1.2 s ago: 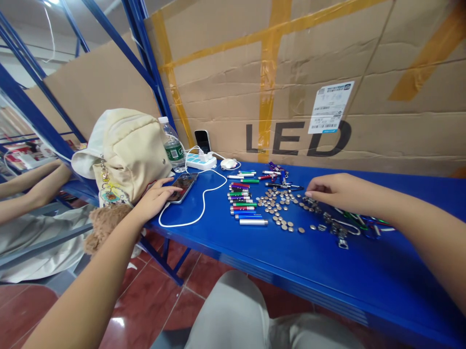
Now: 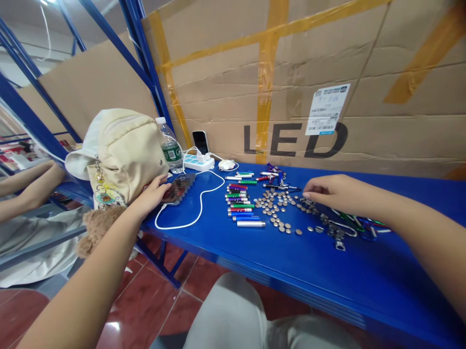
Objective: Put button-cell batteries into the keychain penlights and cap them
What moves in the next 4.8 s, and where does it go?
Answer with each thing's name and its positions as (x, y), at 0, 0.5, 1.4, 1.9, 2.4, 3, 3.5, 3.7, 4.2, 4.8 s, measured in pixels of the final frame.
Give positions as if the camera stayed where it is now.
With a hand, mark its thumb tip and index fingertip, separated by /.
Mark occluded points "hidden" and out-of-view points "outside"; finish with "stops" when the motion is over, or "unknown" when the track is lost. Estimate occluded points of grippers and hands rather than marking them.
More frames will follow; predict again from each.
left hand: (172, 183)/(170, 174) (281, 190)/(279, 189) (271, 190)/(276, 192) (276, 194)/(276, 195) (278, 195)/(280, 196) (276, 196)/(282, 195) (281, 193)/(285, 194) (285, 193)/(287, 195) (284, 196)/(283, 196) (286, 189)/(290, 190)
right hand: (303, 194)/(306, 200) (301, 194)/(303, 200) (291, 198)/(285, 200) (292, 197)/(289, 202) (293, 199)/(288, 202) (294, 201)/(291, 202) (297, 194)/(294, 196) (294, 193)/(292, 194) (296, 198)/(291, 199) (308, 196)/(302, 199)

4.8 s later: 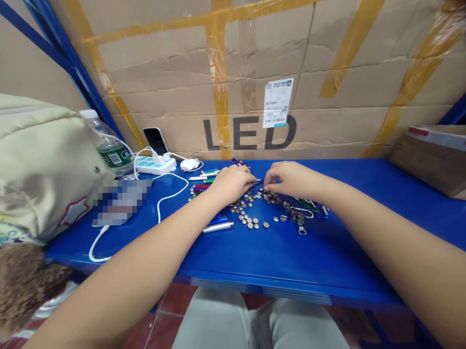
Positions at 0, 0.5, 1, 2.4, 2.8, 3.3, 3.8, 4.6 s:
left hand: (251, 183)/(254, 184) (250, 185)/(250, 187) (253, 185)/(254, 187) (248, 194)/(251, 195) (249, 197)/(252, 198) (247, 199)/(250, 200) (248, 200)/(248, 201) (252, 206)/(253, 205)
right hand: (270, 187)/(266, 191) (268, 189)/(263, 190) (267, 190)/(262, 191) (266, 192)/(260, 190) (265, 191)/(260, 190) (268, 191)/(265, 192) (269, 193)/(274, 195) (273, 200)/(271, 202)

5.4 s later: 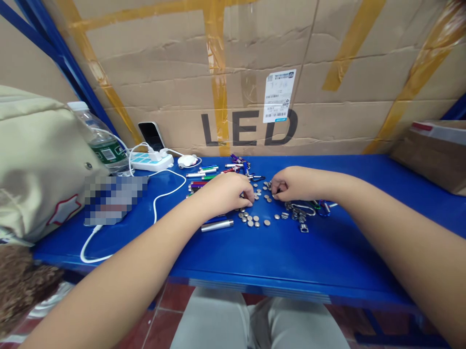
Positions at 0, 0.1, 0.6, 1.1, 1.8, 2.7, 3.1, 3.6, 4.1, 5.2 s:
silver penlight: (217, 226) (217, 226) (217, 227) (238, 203) (230, 194) (242, 186) stops
button-cell battery: hidden hidden hidden hidden (269, 194) (249, 184) (249, 183) hidden hidden hidden
button-cell battery: hidden hidden hidden hidden hidden hidden hidden (265, 200) (250, 184) hidden
left hand: (249, 203)/(252, 205) (249, 203)/(252, 205) (224, 228)/(225, 218) (248, 200)/(240, 196) (228, 196)/(234, 193) (238, 192)/(244, 189) (238, 190)/(244, 188) (240, 188)/(244, 186) (244, 192)/(244, 193) (244, 192)/(244, 193)
right hand: (282, 196)/(275, 200) (280, 197)/(274, 200) (276, 198)/(277, 201) (280, 201)/(278, 206) (273, 197)/(272, 197) (253, 185)/(253, 184) (256, 185)/(252, 177) (271, 203)/(269, 205) (256, 184)/(256, 184) (265, 195)/(264, 197)

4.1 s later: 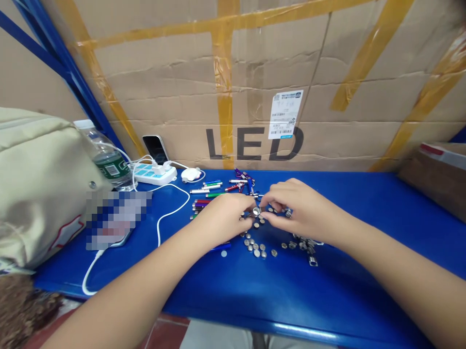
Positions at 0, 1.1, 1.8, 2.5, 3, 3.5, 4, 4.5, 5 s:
silver penlight: (250, 212) (248, 210) (249, 210) (239, 202) (245, 206) (252, 208) (256, 202) (255, 197) (255, 197)
metal penlight end cap: hidden hidden hidden (282, 200) (272, 199) (269, 199) (270, 202) (267, 197) (268, 194)
button-cell battery: hidden (267, 216) (259, 204) hidden hidden hidden hidden hidden hidden
left hand: (250, 217)/(251, 218) (250, 216)/(250, 217) (251, 213)/(255, 212) (245, 201)/(247, 199) (252, 208)/(256, 205) (260, 210)/(260, 214) (254, 201)/(262, 197) (256, 199)/(265, 197) (257, 200)/(265, 195)
right hand: (264, 213)/(264, 211) (272, 218)/(270, 219) (261, 207)/(260, 207) (281, 197)/(284, 201) (276, 199)/(276, 201) (276, 201)/(276, 205) (271, 201)/(275, 208) (268, 198)/(274, 207) (268, 187)/(278, 208)

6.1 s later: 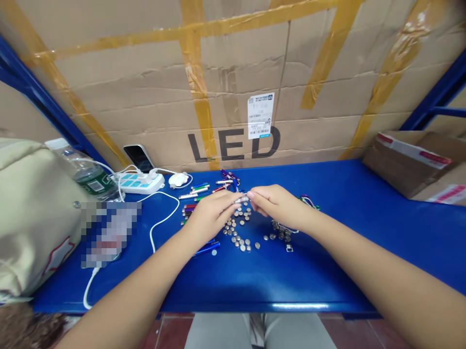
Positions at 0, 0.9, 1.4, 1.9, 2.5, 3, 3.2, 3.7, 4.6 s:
silver penlight: (240, 200) (245, 202) (238, 204) (236, 199) (235, 198) (229, 201) (235, 208) (232, 205) (227, 199)
silver carabiner clip: (291, 229) (291, 229) (291, 229) (291, 229) (287, 227) (250, 209) (248, 203) (248, 199) (242, 199)
metal penlight end cap: (248, 198) (251, 201) (247, 201) (248, 193) (245, 192) (239, 196) (243, 205) (242, 201) (235, 194)
left hand: (238, 204)/(248, 196) (239, 206)/(248, 198) (243, 206)/(250, 203) (239, 199)/(244, 193) (238, 200)/(242, 195) (243, 203)/(238, 208) (245, 211)/(236, 219) (239, 205)/(242, 207) (236, 199)/(227, 210)
right hand: (246, 193)/(257, 211) (245, 186)/(261, 216) (248, 201)/(256, 208) (256, 184)/(263, 200) (291, 222)/(291, 226) (253, 205)/(252, 208) (248, 201)/(245, 196) (248, 198)/(248, 198) (240, 206)/(245, 208)

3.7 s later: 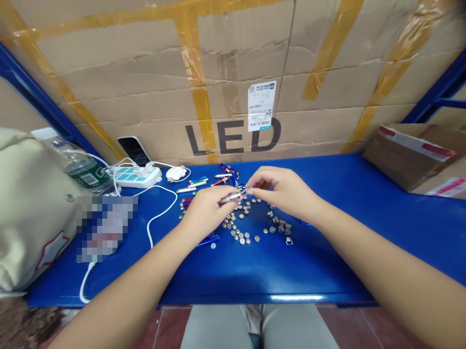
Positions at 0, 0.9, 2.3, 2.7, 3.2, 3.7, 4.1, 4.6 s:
silver penlight: (231, 198) (226, 192) (230, 196) (225, 199) (207, 185) (220, 185) stops
silver carabiner clip: (248, 191) (241, 192) (240, 192) (243, 196) (223, 182) (232, 184) stops
metal penlight end cap: (242, 194) (234, 187) (236, 191) (233, 196) (215, 184) (227, 181) stops
left hand: (239, 198)/(241, 200) (236, 192)/(226, 203) (239, 195)/(236, 206) (232, 199)/(230, 200) (214, 183)/(211, 183) (208, 183)/(212, 178) (204, 193)/(206, 193) (205, 191)/(206, 192)
right hand: (247, 190)/(248, 191) (239, 199)/(244, 201) (243, 195)/(250, 203) (250, 196)/(261, 204) (257, 189)/(267, 197) (255, 194)/(262, 201) (257, 202)/(255, 200) (254, 198)/(254, 199)

